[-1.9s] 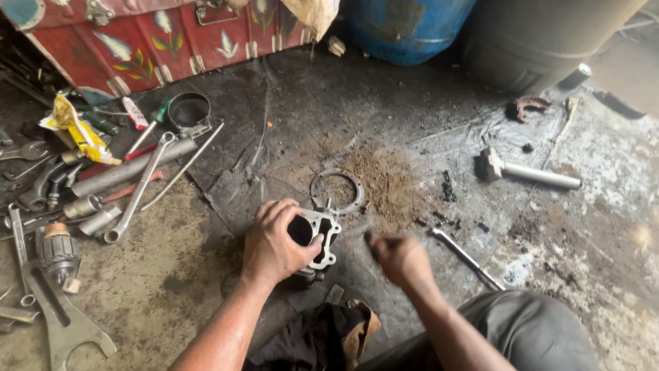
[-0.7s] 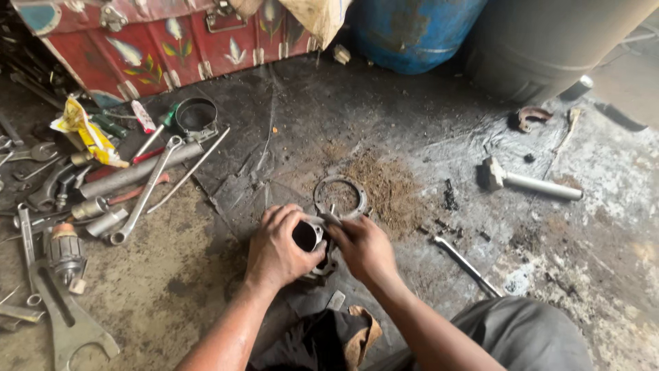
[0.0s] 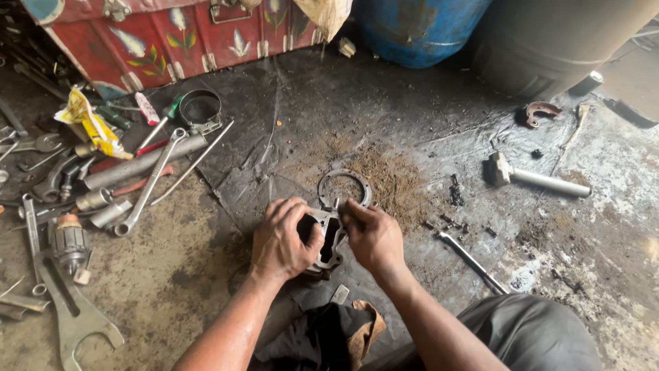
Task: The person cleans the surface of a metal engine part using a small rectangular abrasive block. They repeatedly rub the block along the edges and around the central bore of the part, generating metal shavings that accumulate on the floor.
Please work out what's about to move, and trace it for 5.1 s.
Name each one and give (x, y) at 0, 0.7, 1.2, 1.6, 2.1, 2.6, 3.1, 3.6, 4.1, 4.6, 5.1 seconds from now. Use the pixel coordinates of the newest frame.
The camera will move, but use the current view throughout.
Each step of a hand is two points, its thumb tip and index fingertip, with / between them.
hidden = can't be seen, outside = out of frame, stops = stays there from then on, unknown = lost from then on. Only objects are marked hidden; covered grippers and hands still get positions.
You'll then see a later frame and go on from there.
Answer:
small dark abrasive block: (343, 211) (336, 224) (336, 227) (329, 247) (371, 253) (336, 234) (329, 248) (365, 244) (326, 257) (328, 204) (339, 227)
left hand: (315, 225)/(307, 213) (302, 224)/(305, 216) stops
right hand: (347, 216)/(350, 201) (339, 226)/(334, 215) (343, 232)/(341, 219) (339, 245)/(344, 242) (362, 252)/(383, 255) (344, 238)/(361, 239) (334, 262)/(342, 258) (358, 246)/(384, 256) (331, 267)/(354, 263) (328, 203)/(345, 207) (339, 227)/(350, 232)

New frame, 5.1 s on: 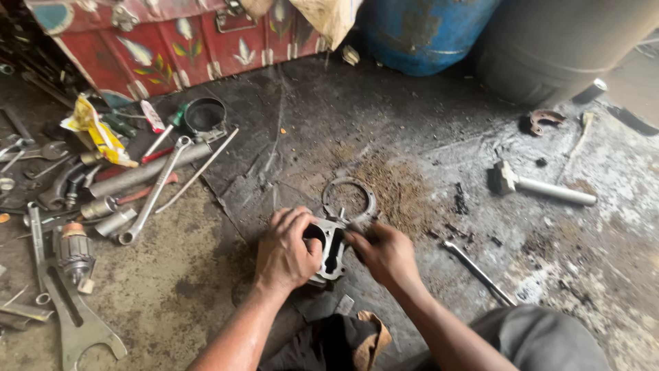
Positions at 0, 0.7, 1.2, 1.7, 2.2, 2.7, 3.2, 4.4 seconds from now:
small dark abrasive block: (347, 235) (326, 216) (329, 212) (355, 230) (339, 224) (387, 211) (354, 234) (348, 240)
right hand: (348, 235)/(358, 240) (323, 218)/(339, 224) (330, 216)/(343, 220) (351, 229)/(363, 235) (339, 227)/(354, 232) (382, 216)/(385, 208) (353, 229)/(357, 231) (347, 235)/(359, 242)

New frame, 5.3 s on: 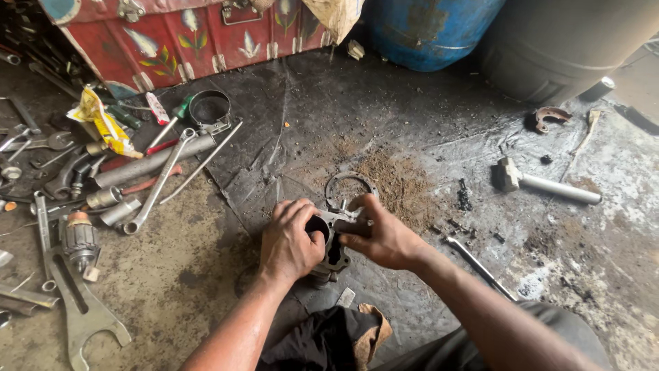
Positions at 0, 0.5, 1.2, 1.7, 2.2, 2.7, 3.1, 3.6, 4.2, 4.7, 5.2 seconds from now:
small dark abrasive block: (350, 228) (347, 220) (348, 214) (349, 217) (346, 219) (363, 224) (372, 207) (341, 229) (343, 225) (353, 227) (341, 250)
right hand: (346, 235)/(354, 220) (348, 223)/(346, 216) (346, 224)/(344, 216) (352, 225)/(350, 221) (347, 226)/(347, 220) (361, 231)/(365, 231) (367, 206)/(362, 209) (366, 222)/(343, 233) (370, 225)/(347, 235) (359, 229)/(341, 235) (357, 245)/(339, 251)

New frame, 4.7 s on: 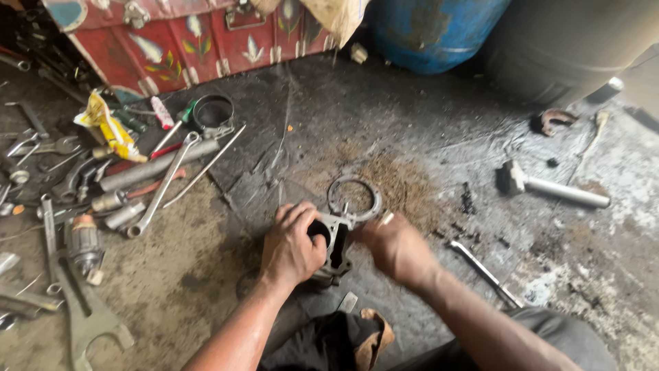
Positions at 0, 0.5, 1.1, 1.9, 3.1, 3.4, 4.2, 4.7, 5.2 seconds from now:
gray metal engine cylinder block: (328, 245) (329, 245) (329, 246) (330, 243) (329, 241) (329, 247) (327, 243) (327, 247) (310, 252)
small dark abrasive block: (355, 234) (343, 257) (355, 236) (339, 272) (356, 238) (376, 250) (331, 278) (366, 244) (380, 260)
left hand: (312, 233)/(313, 218) (313, 232)/(312, 217) (312, 235)/(313, 216) (314, 231)/(314, 214) (312, 231)/(312, 214) (315, 233)/(314, 218) (312, 232)/(313, 215) (334, 247)/(284, 199) (308, 260)/(312, 202)
right hand: (361, 236)/(344, 242) (360, 252)/(341, 258) (367, 240)/(349, 247) (354, 258)/(340, 270) (378, 243)/(365, 245) (398, 250)/(375, 249) (358, 287)/(329, 281) (372, 222)/(365, 222) (371, 234)/(366, 243)

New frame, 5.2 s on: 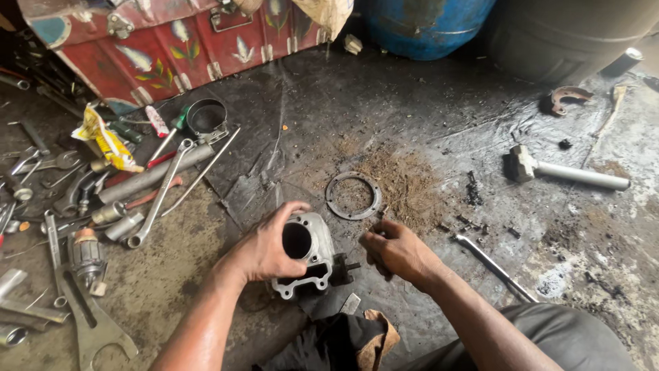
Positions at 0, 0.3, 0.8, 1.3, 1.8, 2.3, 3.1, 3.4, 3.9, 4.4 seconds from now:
small dark abrasive block: (378, 262) (338, 248) (330, 239) (325, 232) (321, 221) (317, 221) (322, 224) (314, 215) (296, 207) (305, 216)
left hand: (304, 266)/(306, 205) (301, 223)/(302, 208) (301, 226)/(301, 212) (295, 229)/(299, 211) (292, 229)/(297, 212) (292, 230)/(298, 212) (292, 229)/(297, 212) (289, 229)/(294, 204) (288, 231)/(285, 198) (287, 228)/(285, 198)
right hand: (367, 236)/(364, 244) (339, 242)/(340, 246) (327, 235)/(333, 234) (325, 229)/(332, 228) (317, 221)/(323, 221) (319, 217)/(323, 218) (317, 224)/(327, 225) (313, 212)/(319, 209) (299, 207)/(311, 207) (301, 213)/(313, 211)

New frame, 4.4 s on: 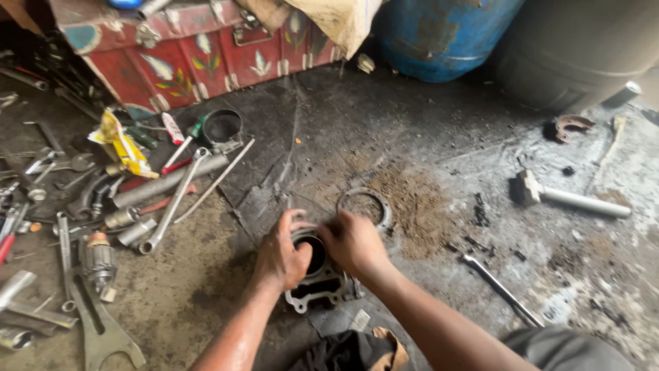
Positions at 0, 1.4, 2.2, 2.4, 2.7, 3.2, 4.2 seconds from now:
small dark abrasive block: (321, 229) (326, 232) (367, 243) (377, 229) (344, 244) (313, 214) (322, 230)
right hand: (318, 226)/(329, 224) (324, 237)/(333, 235) (369, 231)/(359, 222) (376, 240)/(363, 216) (351, 243)/(356, 257) (309, 221)/(328, 222) (315, 233)/(341, 241)

